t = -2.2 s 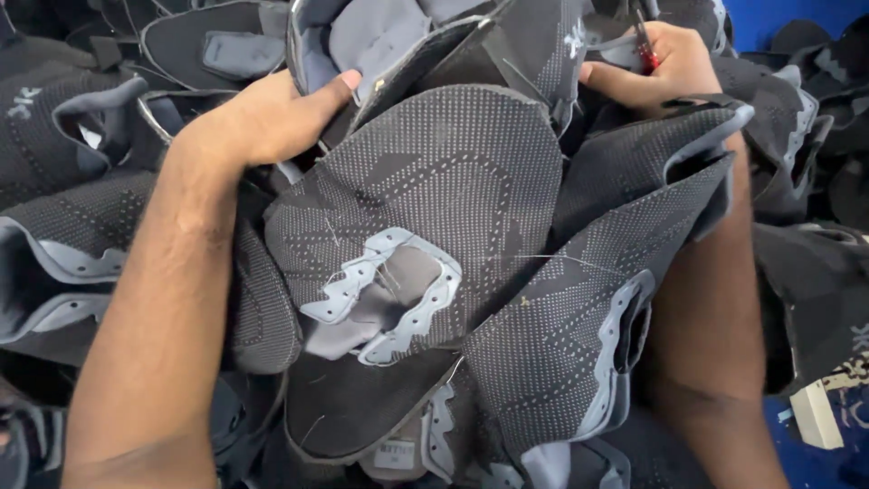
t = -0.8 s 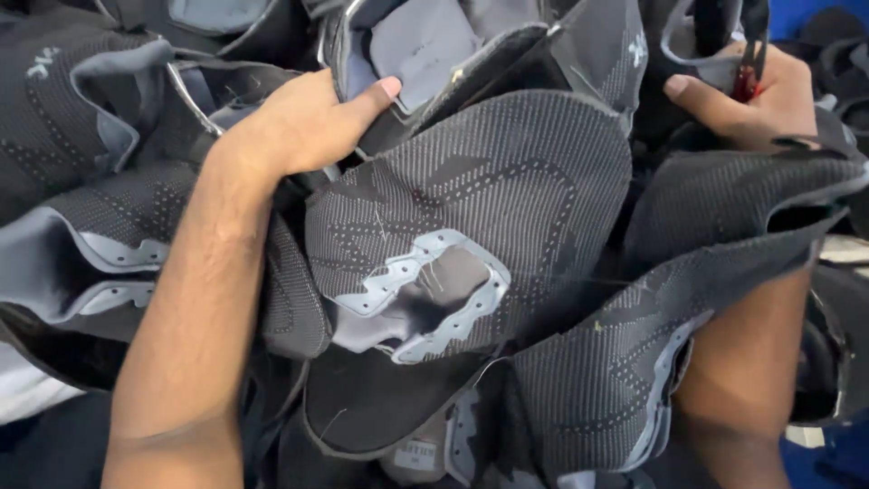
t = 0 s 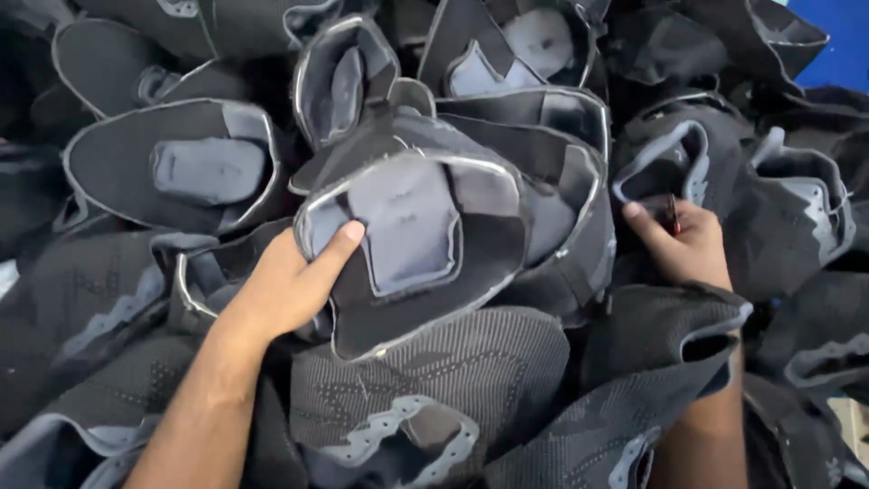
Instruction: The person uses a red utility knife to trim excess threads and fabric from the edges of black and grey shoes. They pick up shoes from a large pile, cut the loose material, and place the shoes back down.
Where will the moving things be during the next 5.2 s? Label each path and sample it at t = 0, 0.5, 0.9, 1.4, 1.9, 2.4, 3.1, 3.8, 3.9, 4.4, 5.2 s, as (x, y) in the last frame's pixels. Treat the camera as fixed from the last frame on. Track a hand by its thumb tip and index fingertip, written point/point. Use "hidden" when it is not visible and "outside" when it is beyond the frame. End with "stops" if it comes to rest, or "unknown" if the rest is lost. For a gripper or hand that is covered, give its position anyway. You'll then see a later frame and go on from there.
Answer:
black and grey shoe upper: (407, 224) (378, 194) (484, 204) (465, 175) (419, 149) (424, 149) (352, 151) (425, 165) (382, 133) (363, 135) (366, 132)
red thread snips: (673, 220) (663, 208) (687, 231) (757, 300) (537, 241) (552, 227) (465, 324) (567, 218) (624, 195) (495, 200) (489, 223)
left hand: (355, 229)/(362, 213) (295, 198)/(299, 166) (263, 211)/(254, 108) (403, 197)/(444, 155) (391, 201)/(375, 155) (382, 197)/(373, 138) (343, 235)/(403, 192) (369, 211)/(406, 180) (353, 204)/(377, 169) (371, 211)/(369, 191) (382, 216)/(364, 182)
right hand: (634, 210)/(633, 223) (620, 208)/(625, 216) (684, 181)/(680, 172) (621, 200)/(603, 174) (476, 232)/(491, 166) (505, 221)/(517, 174) (411, 321)/(390, 286) (489, 211)/(508, 158) (572, 181)/(606, 155) (477, 213)/(503, 190) (475, 233)/(496, 227)

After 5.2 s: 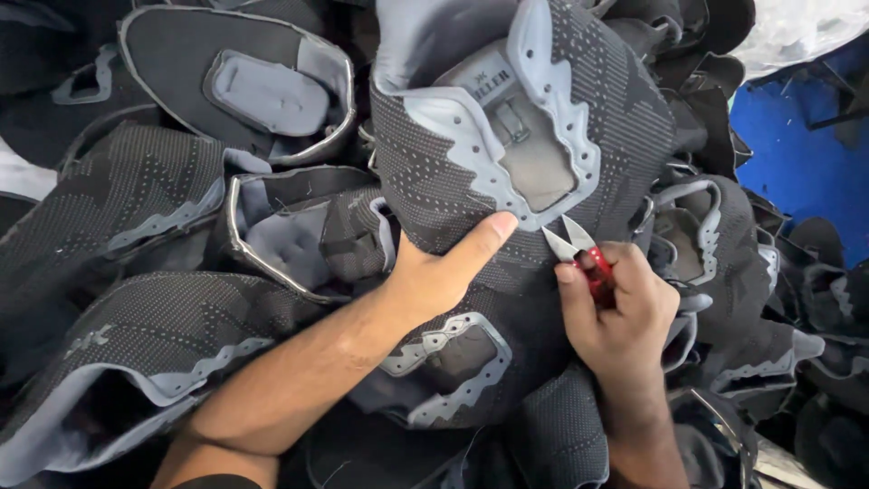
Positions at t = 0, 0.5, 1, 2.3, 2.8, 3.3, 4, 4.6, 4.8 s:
black and grey shoe upper: (523, 136) (547, 135) (520, 139) (545, 142) (541, 193) (542, 192) (533, 242) (438, 174) (465, 179)
red thread snips: (584, 258) (598, 290) (614, 328) (723, 268) (656, 298) (629, 255) (599, 312) (639, 291) (615, 274)
left hand: (500, 224)/(497, 184) (522, 250)/(519, 197) (507, 268)/(523, 220) (499, 261)/(516, 213) (408, 192)/(494, 173) (432, 247)/(512, 220) (449, 205)/(505, 206) (307, 211)/(465, 124) (364, 242)/(497, 182)
right hand: (566, 262)/(590, 264) (623, 269)/(607, 282) (553, 293)/(560, 299) (728, 291)/(665, 283) (620, 284)/(629, 263) (582, 239)/(572, 235) (552, 282)/(654, 188) (644, 328)/(629, 269) (593, 264)/(614, 258)

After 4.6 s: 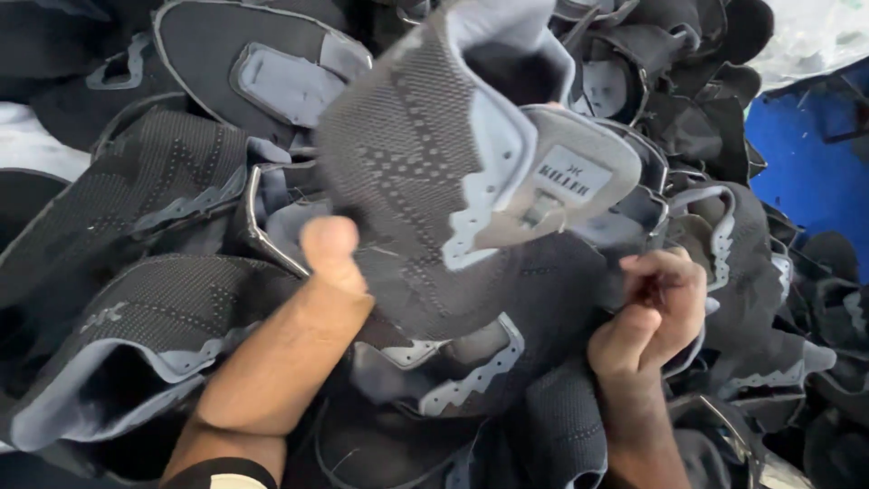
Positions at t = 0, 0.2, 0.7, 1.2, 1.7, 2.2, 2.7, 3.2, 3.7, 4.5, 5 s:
black and grey shoe upper: (455, 170) (479, 176) (494, 193) (487, 187) (488, 186) (505, 194) (494, 188) (484, 184) (505, 205) (529, 209) (536, 208)
red thread snips: (649, 292) (625, 275) (612, 282) (611, 271) (611, 271) (618, 274) (598, 273) (648, 309) (603, 260) (645, 330) (641, 326)
left hand: (326, 202)/(482, 121) (380, 235)/(510, 180) (433, 306)/(513, 261) (428, 276)/(523, 247) (426, 279)/(525, 246) (451, 321)/(519, 272) (450, 299)/(527, 261) (436, 263)/(508, 224) (486, 270)/(526, 237) (499, 271)/(521, 170) (474, 243)/(507, 154)
right hand: (654, 329)/(639, 270) (603, 265)/(624, 260) (583, 286)/(617, 276) (591, 276)/(606, 272) (587, 269)/(611, 264) (589, 273)/(620, 269) (580, 275)/(603, 270) (633, 298)/(624, 288) (582, 259)/(608, 256) (677, 342)/(664, 301) (642, 328)/(644, 291)

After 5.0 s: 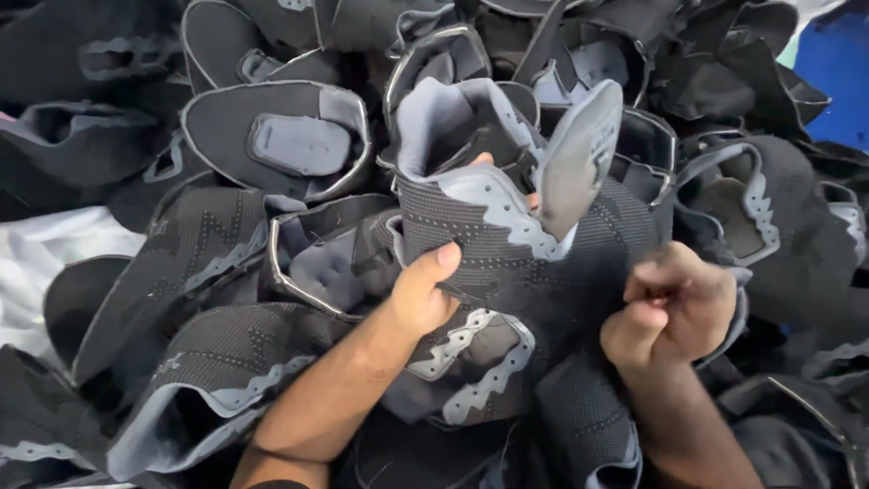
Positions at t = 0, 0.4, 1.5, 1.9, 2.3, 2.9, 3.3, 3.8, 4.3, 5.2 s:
black and grey shoe upper: (516, 204) (549, 212) (547, 278) (554, 274) (596, 246) (557, 200) (639, 177) (568, 187) (548, 180) (478, 203)
red thread snips: (657, 300) (722, 306) (630, 323) (625, 312) (660, 323) (707, 263) (762, 285) (551, 362) (771, 280) (643, 273)
left hand: (451, 249)/(487, 159) (443, 233)/(521, 208) (451, 263)/(543, 190) (484, 277)/(537, 217) (510, 229)/(536, 216) (522, 273)/(542, 213) (505, 251)/(522, 212) (391, 277)/(503, 226) (461, 330)/(529, 252) (356, 253)/(444, 283)
right hand: (651, 301)/(659, 263) (634, 282)/(673, 302) (583, 300)/(605, 268) (574, 289)/(605, 261) (618, 275)/(636, 250) (644, 277)/(646, 206) (693, 258)/(722, 207) (538, 364)/(508, 336) (710, 256)/(724, 240) (650, 288)/(632, 282)

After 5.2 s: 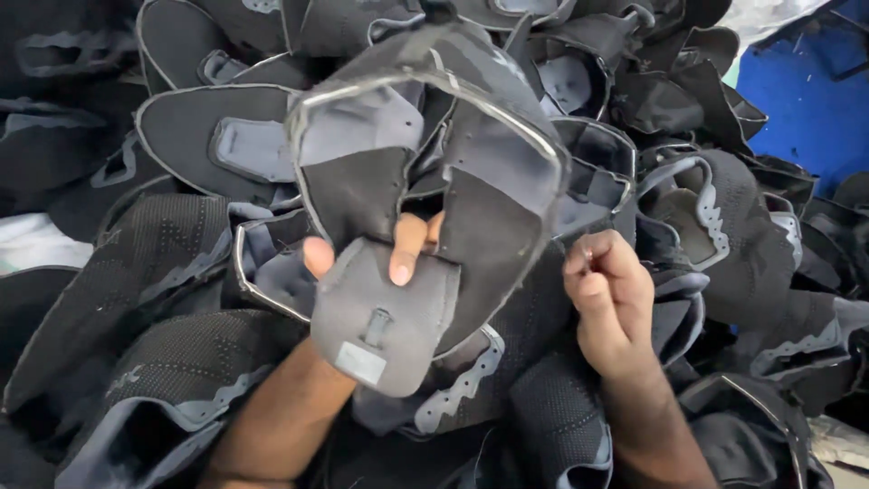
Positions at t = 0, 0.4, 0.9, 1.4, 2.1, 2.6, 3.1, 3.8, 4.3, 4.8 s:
black and grey shoe upper: (428, 197) (444, 209) (453, 211) (471, 217) (506, 223) (509, 222) (494, 240) (415, 261) (419, 261) (441, 264)
red thread snips: (587, 264) (603, 262) (607, 266) (624, 284) (650, 312) (616, 319) (630, 334) (523, 314) (521, 316) (529, 306)
left hand: (303, 247)/(396, 277) (321, 267)/(406, 295) (348, 271)/(426, 301) (355, 278)/(427, 311) (464, 373)/(461, 337) outside/(659, 71) (488, 362)/(435, 322) (397, 336)/(376, 278) (398, 347)/(376, 285) (429, 361)/(410, 293)
right hand: (592, 277)/(578, 273) (597, 273)/(592, 270) (586, 275)/(602, 265) (662, 318)/(650, 282) (631, 313)/(659, 250) (594, 271)/(611, 253) (639, 357)/(621, 308) (501, 329)/(534, 305) (498, 330)/(530, 306) (520, 319)/(533, 307)

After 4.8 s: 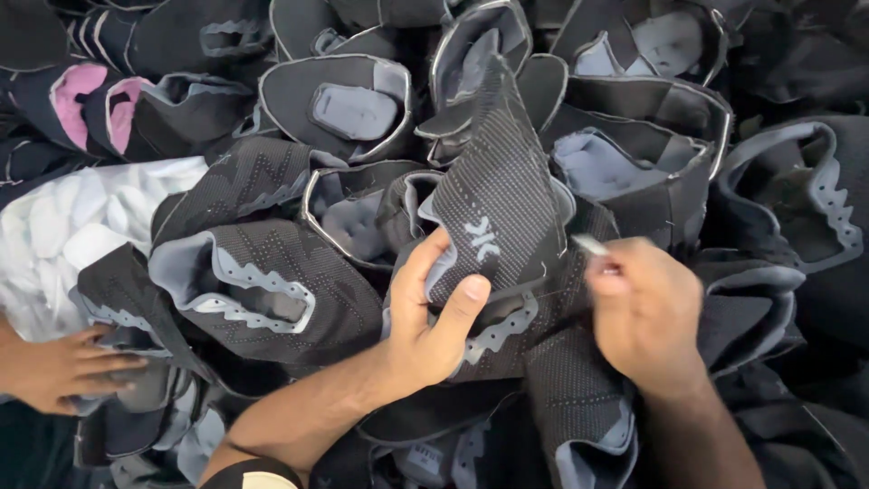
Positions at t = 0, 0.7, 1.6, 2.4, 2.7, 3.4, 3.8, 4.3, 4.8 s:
black and grey shoe upper: (500, 197) (493, 199) (497, 197) (483, 163) (476, 143) (501, 139) (507, 127) (490, 117) (570, 338)
red thread snips: (599, 255) (566, 291) (659, 303) (631, 310) (736, 260) (574, 273) (587, 276) (667, 249) (853, 241)
left hand: (476, 284)/(471, 224) (466, 259)/(453, 218) (472, 242)/(469, 212) (532, 317)/(514, 288) (514, 285)/(495, 268) (490, 278)/(492, 239) (496, 284)/(521, 240) (495, 278)/(523, 230) (405, 354)/(458, 342)
right hand: (586, 267)/(605, 258) (544, 301)/(577, 274) (626, 306)/(646, 290) (587, 279)/(583, 261) (680, 245)/(681, 244) (557, 290)/(576, 266) (576, 286)/(593, 274) (650, 268)/(648, 258) outside/(813, 255)

